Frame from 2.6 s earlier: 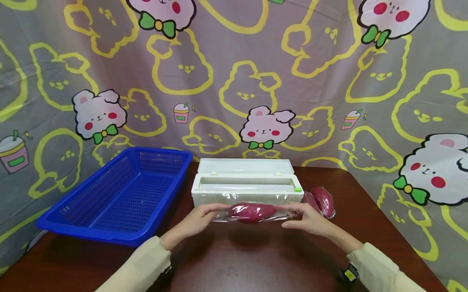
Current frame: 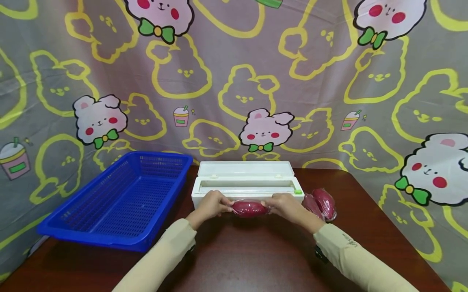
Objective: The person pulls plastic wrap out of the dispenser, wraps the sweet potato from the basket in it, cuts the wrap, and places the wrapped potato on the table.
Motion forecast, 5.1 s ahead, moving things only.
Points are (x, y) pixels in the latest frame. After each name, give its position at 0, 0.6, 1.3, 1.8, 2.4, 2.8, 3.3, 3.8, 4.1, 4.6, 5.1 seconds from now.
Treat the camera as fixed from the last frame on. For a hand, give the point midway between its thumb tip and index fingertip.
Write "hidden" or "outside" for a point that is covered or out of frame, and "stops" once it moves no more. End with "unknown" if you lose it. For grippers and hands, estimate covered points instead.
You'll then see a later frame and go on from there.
purple sweet potato in plastic wrap: (249, 208) (248, 215) (251, 218) (247, 218) stops
green slide cutter: (298, 191) (298, 191) (298, 191) (298, 191) (299, 192) (300, 193) (297, 193) (295, 192) (282, 193) (256, 191) (252, 191)
left hand: (234, 209) (234, 217) (241, 211) (286, 197) (303, 192) (300, 193) (296, 192) (294, 193) (283, 193) (257, 192) (251, 193)
right hand: (264, 210) (266, 218) (295, 188) (294, 188) (296, 194) (295, 196) (292, 194) (292, 196) stops

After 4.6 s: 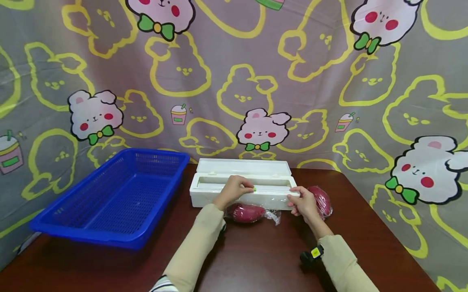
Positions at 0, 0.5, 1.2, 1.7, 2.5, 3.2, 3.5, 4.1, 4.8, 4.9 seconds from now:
green slide cutter: (254, 189) (250, 190) (241, 191) (218, 190) hidden hidden hidden (194, 190) stops
left hand: (254, 190) (248, 191) (238, 192) (216, 192) (216, 192) (201, 185) (200, 185) (224, 197) (231, 192) (231, 193)

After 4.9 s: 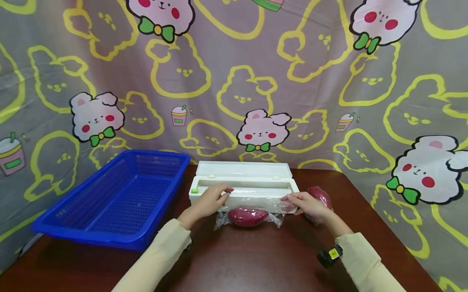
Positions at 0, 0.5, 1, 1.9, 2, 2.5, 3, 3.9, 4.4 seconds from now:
purple sweet potato in plastic wrap: (248, 217) (249, 220) (250, 222) (252, 246) (253, 251) (257, 267) (255, 261) (255, 238) (257, 236)
left hand: (232, 193) (239, 210) (239, 226) (237, 248) (237, 255) (239, 271) (238, 263) (239, 239) (245, 236)
right hand: (284, 201) (266, 212) (257, 228) (264, 250) (266, 257) (275, 271) (273, 262) (262, 239) (265, 233)

